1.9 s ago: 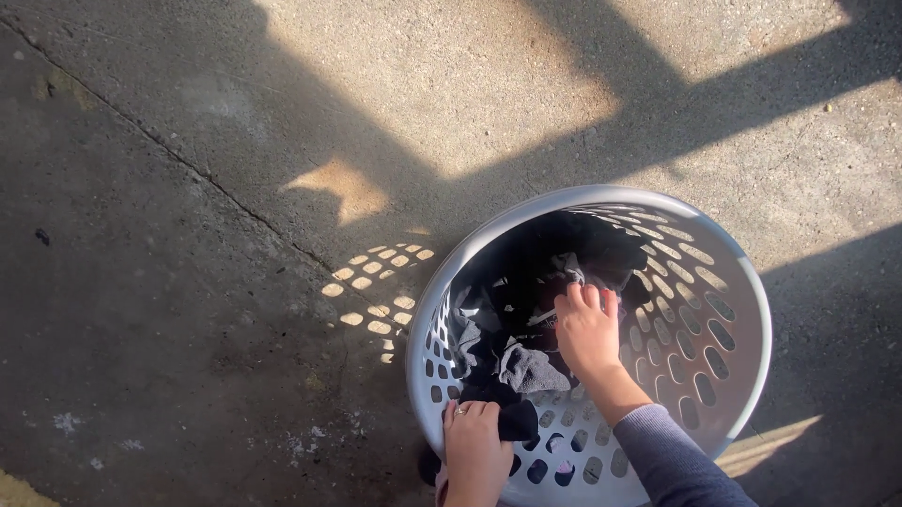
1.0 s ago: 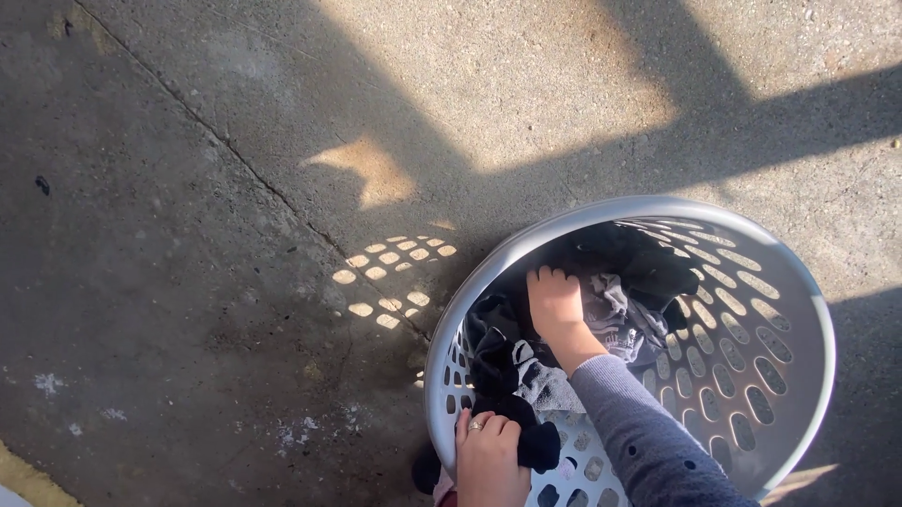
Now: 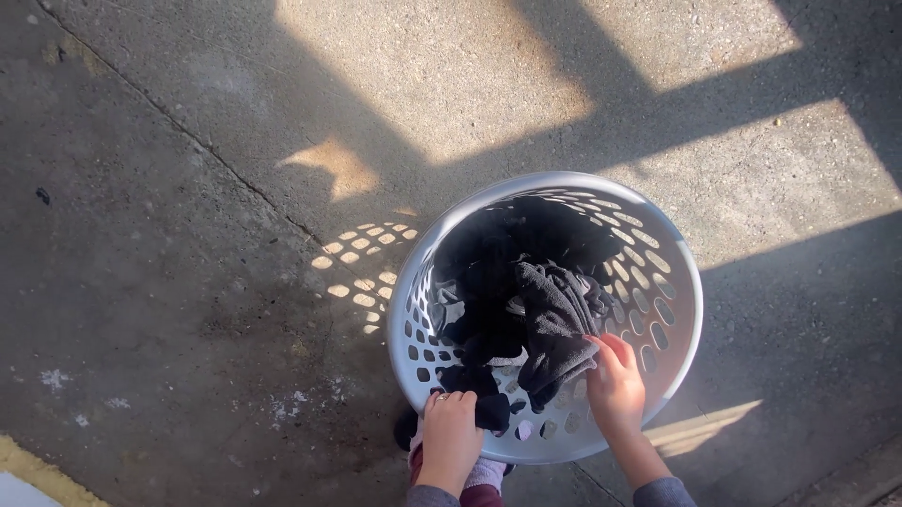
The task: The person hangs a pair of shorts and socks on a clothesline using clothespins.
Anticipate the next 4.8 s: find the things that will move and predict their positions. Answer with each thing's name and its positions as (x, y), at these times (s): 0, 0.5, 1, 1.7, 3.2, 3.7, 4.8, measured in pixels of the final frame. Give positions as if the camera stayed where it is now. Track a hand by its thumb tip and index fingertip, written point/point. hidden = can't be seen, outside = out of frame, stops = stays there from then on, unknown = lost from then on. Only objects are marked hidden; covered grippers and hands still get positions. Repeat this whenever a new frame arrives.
dark grey garment: (557, 331) (587, 347) (533, 373) hidden hidden hidden hidden
left hand: (478, 423)/(475, 400) (485, 434)/(482, 412) (498, 419)/(487, 395) (504, 405)/(493, 382) unknown
right hand: (593, 361)/(585, 339) (618, 391)/(629, 356) (548, 351)/(558, 370) (538, 312)/(533, 314) unknown

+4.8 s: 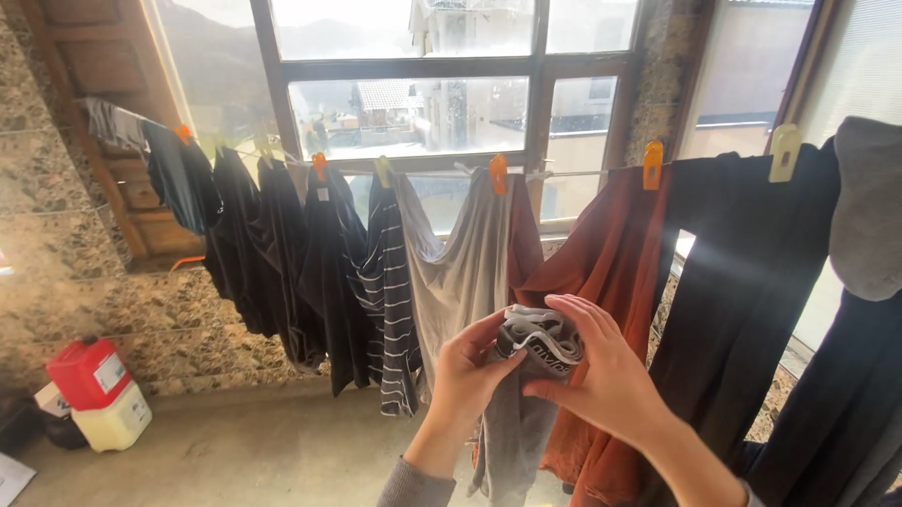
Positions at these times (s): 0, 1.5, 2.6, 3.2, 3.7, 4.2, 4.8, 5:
light grey boxer shorts: (530, 387) (562, 214) (555, 206) (555, 206) hidden hidden hidden hidden
left hand: (525, 354)/(513, 308) (543, 166)/(526, 169) (504, 270)/(496, 263) (491, 334)/(484, 325) (470, 432)/(464, 428) outside outside outside
right hand: (524, 395)/(547, 300) (569, 136)/(589, 109) (548, 222)/(551, 208) (497, 300)/(499, 286) (462, 414)/(464, 402) outside outside outside

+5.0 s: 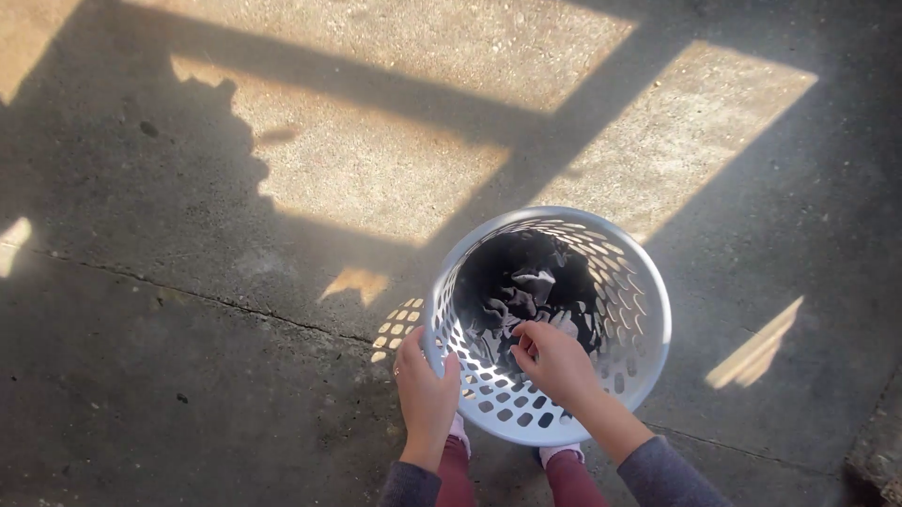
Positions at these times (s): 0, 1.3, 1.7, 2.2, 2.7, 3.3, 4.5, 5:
white plastic laundry basket: (547, 327) (589, 333) (586, 333) (559, 343) (556, 347) (556, 347) (556, 347) hidden
grey boxer shorts with black waistband: hidden hidden hidden (492, 304) (571, 349) (629, 354) hidden hidden
left hand: (451, 352)/(423, 328) (450, 347)/(441, 330) (446, 358)/(439, 343) (443, 351)/(411, 331) (554, 393)/(519, 355) (620, 407)/(629, 389) unknown
right hand: (515, 348)/(514, 336) (495, 313)/(505, 311) (501, 301)/(515, 295) (504, 319)/(509, 315) (601, 367)/(585, 359) (645, 385)/(625, 382) unknown

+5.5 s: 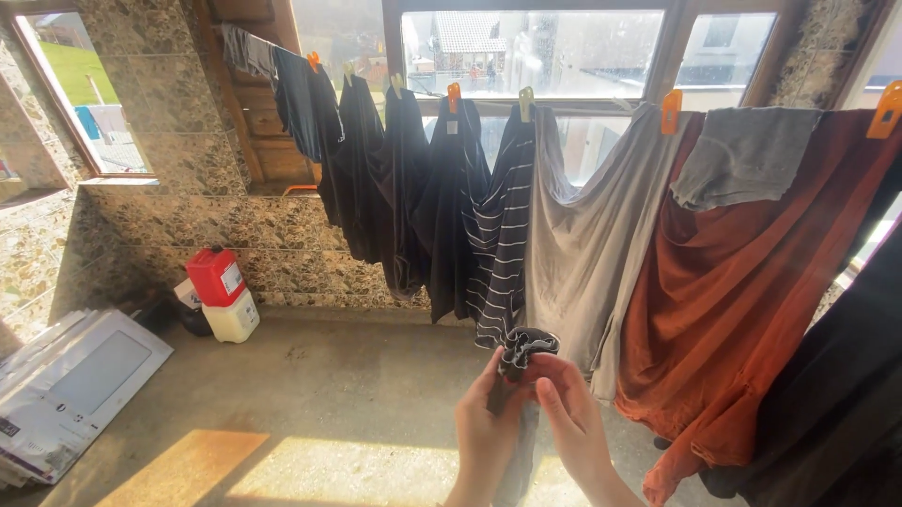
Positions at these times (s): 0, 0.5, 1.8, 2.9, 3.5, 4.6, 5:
grey boxer shorts with black waistband: (524, 401) (521, 373) (491, 192) (572, 140) (576, 138) (565, 159) (565, 159)
left hand: (526, 388)/(502, 349) (513, 327)/(516, 304) (502, 265)/(506, 263) (590, 131)/(593, 113) (578, 189)/(579, 178) (504, 285)/(517, 286) (551, 372)/(560, 375)
right hand: (542, 383)/(530, 361) (532, 348)/(541, 321) (525, 158)/(546, 145) (626, 68)/(663, 48) (603, 131)/(634, 116) (541, 281)/(565, 279) (592, 371)/(614, 366)

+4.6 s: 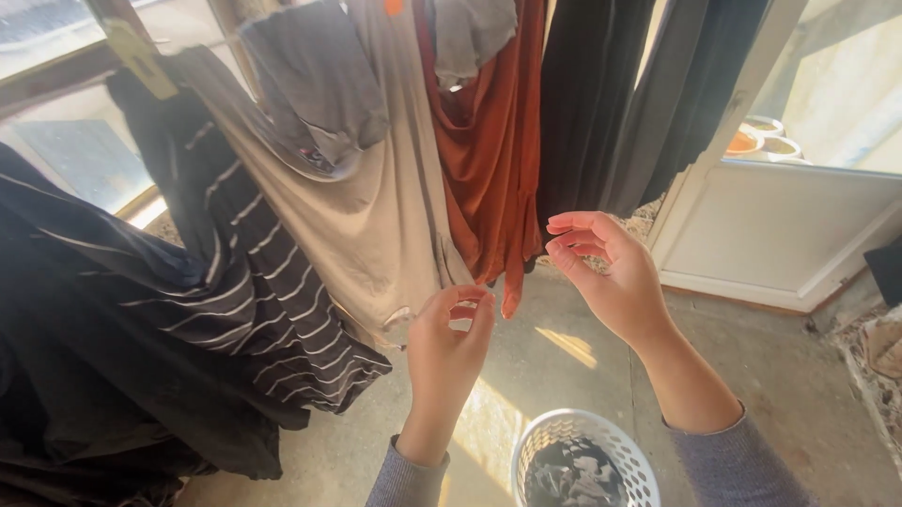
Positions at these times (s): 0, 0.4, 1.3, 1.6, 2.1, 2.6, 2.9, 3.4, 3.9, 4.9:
grey sock with black lettering: hidden hidden hidden hidden hidden (549, 503) outside outside (612, 491) (596, 368)
black sock: hidden hidden hidden hidden hidden (536, 505) outside outside (555, 499) (581, 405)
left hand: (490, 304)/(485, 291) (572, 311)/(566, 305) (585, 413)/(586, 417) (568, 455)/(567, 460) outside outside outside outside outside (567, 381)/(576, 389)
right hand: (547, 248)/(550, 223) (612, 266)/(609, 246) (639, 370)/(635, 363) (621, 414)/(618, 413) (570, 483)/(568, 474) (557, 505)/(551, 487) outside/(572, 502) (607, 503)/(614, 504) (629, 499)/(633, 491) (610, 390)/(610, 365)

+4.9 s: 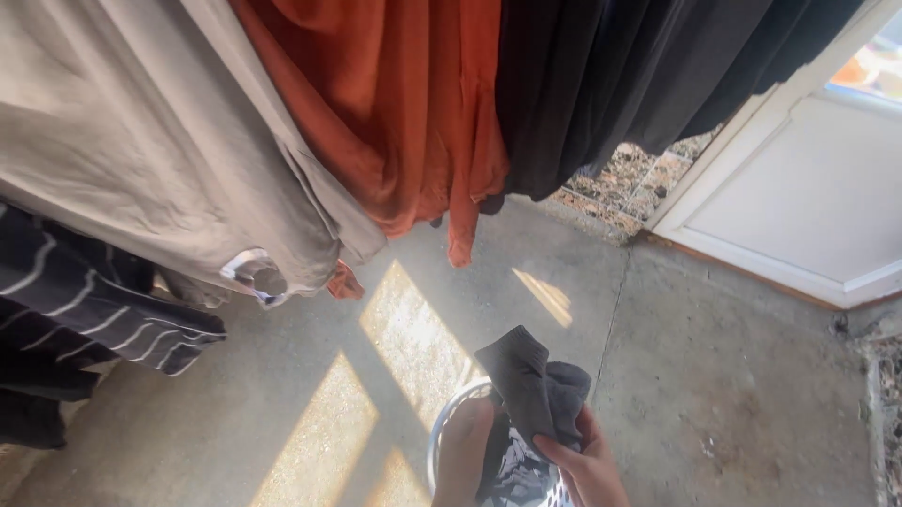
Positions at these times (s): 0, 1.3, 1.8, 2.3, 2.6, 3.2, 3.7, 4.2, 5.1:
grey sock with black lettering: (536, 387) (191, 324) hidden hidden hidden hidden hidden hidden hidden
black sock: (493, 444) outside hidden hidden hidden hidden hidden hidden hidden
left hand: (483, 407)/(497, 415) (145, 339)/(150, 244) unknown
right hand: (537, 439)/(553, 394) (207, 332)/(243, 177) unknown

